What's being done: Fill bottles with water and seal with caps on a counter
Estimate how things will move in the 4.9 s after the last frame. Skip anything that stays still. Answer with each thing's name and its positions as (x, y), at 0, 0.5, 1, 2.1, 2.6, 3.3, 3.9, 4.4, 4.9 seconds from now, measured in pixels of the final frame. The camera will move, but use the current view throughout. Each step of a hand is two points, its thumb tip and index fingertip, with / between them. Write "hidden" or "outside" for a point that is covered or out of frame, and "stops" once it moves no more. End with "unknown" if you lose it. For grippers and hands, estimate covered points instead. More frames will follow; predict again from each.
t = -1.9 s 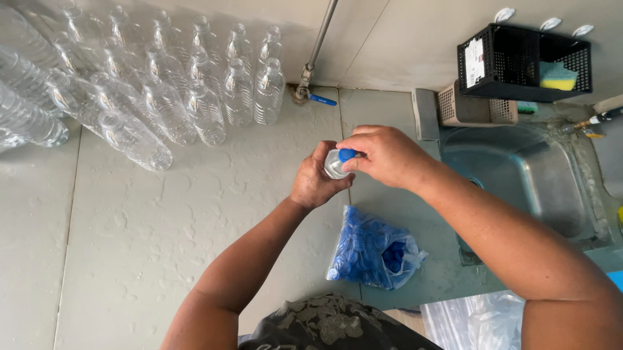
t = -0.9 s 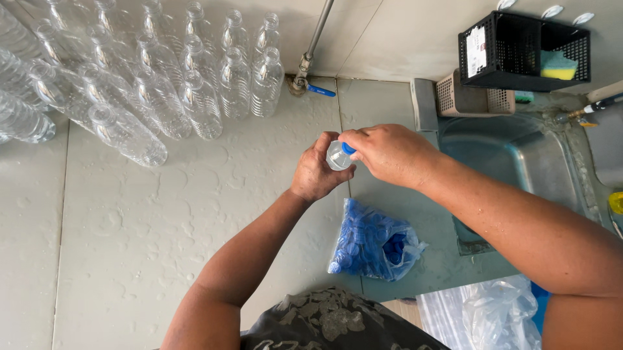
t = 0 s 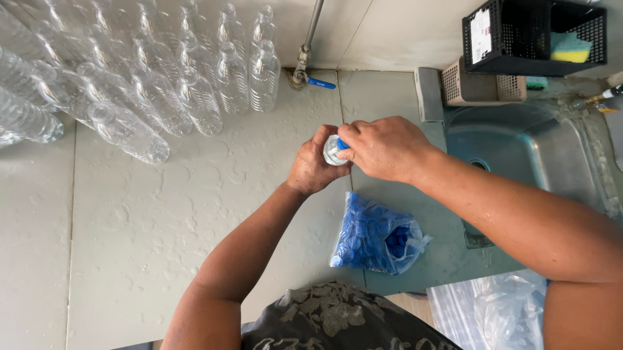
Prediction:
clear plastic bottle: (335, 151) (333, 157) (327, 197) outside outside stops
blue bottle cap: (343, 144) hidden hidden outside outside outside hidden hidden hidden
clear plastic bottle: (131, 134) (131, 134) (131, 134) (131, 134) (131, 134) (307, 170) (329, 154) stops
left hand: (353, 169)/(340, 136) (363, 181)/(345, 137) (295, 182)/(303, 190) (1, 167)/outside outside (322, 186)/(305, 141) (352, 167)/(330, 134) stops
right hand: (341, 155)/(349, 136) (335, 146)/(353, 144) (383, 196)/(410, 202) (301, 194)/(309, 192) (353, 204)/(361, 213) (318, 99)/(325, 78) (314, 80)/(318, 90) (313, 77)/(319, 87) (309, 69)/(315, 77)

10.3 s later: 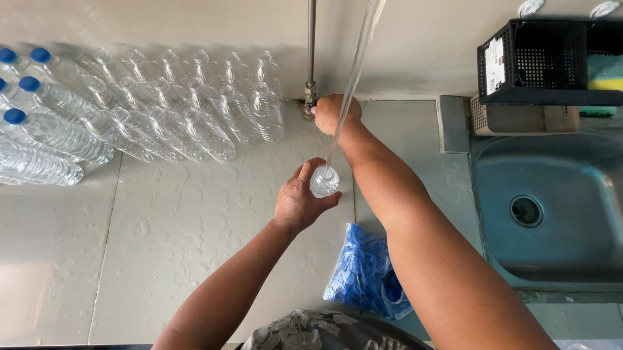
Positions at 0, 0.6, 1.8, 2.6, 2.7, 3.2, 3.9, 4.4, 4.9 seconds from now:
clear plastic bottle: (324, 182) (325, 181) (325, 182) (325, 181) (325, 182) (322, 180) (303, 235) stops
blue bottle cap: hidden hidden hidden hidden hidden hidden hidden (303, 298) (303, 244)
left hand: (339, 196)/(322, 163) (337, 196)/(323, 163) (339, 197)/(322, 163) (337, 197)/(322, 163) (337, 196)/(321, 163) (339, 198)/(324, 165) (310, 261)/(284, 211) (302, 280)/(306, 283) (319, 270)/(296, 208)
right hand: (315, 108)/(326, 118) (316, 109)/(325, 119) (319, 112)/(326, 121) (318, 114)/(326, 122) (318, 112)/(325, 119) (391, 217)/(395, 214) (406, 285)/(408, 282) (299, 314)/(307, 292) (312, 252)/(301, 236)

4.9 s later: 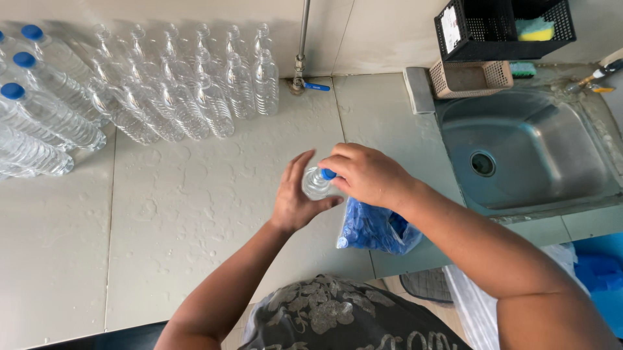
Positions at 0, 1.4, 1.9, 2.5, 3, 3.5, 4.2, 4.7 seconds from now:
clear plastic bottle: (316, 182) (308, 205) (283, 202) (295, 227) (280, 214) (127, 186) (62, 139) (62, 139)
blue bottle cap: (328, 174) hidden hidden hidden hidden (90, 158) (41, 135) (3, 117)
left hand: (341, 201)/(312, 151) (331, 211)/(324, 174) (261, 193)/(269, 200) (269, 207)/(308, 227) (284, 235)/(271, 207) (138, 174)/(92, 165) (59, 134)/(47, 165) (215, 87)/(195, 80)
right hand: (336, 181)/(326, 166) (306, 181)/(326, 173) (310, 159)/(339, 175) (304, 188)/(336, 189) (293, 170)/(315, 182) (298, 171)/(310, 172) (377, 192)/(387, 205) (383, 190)/(389, 193)

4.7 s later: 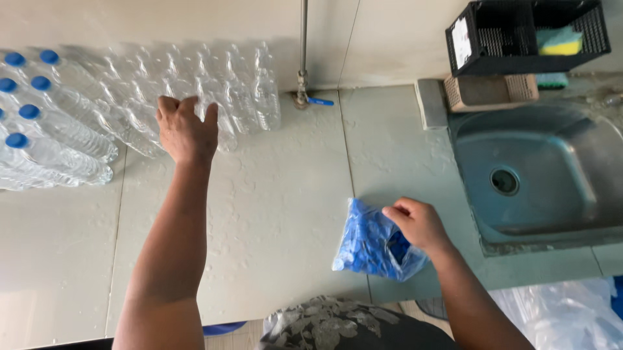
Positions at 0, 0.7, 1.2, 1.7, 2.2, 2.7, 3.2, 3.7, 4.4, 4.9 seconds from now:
clear plastic bottle: (220, 124) (312, 152) (320, 160) stops
left hand: (214, 108)/(196, 102) (328, 161)/(308, 132) (341, 165)/(321, 139) stops
right hand: (385, 212)/(391, 217) (313, 111)/(318, 99) (313, 99)/(320, 103) (313, 99)/(319, 103) (313, 98)/(318, 103) (316, 97)/(316, 97) (315, 97)/(314, 103) stops

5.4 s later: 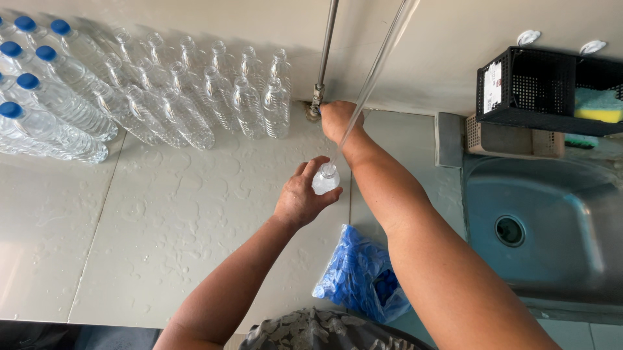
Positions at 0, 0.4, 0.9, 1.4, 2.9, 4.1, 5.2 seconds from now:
right hand: (331, 114)/(325, 119) (330, 114)/(325, 119) (330, 115)/(328, 122) (330, 117)/(329, 123) (324, 138)/(331, 116) (332, 124)/(332, 114) (332, 118)/(331, 115)

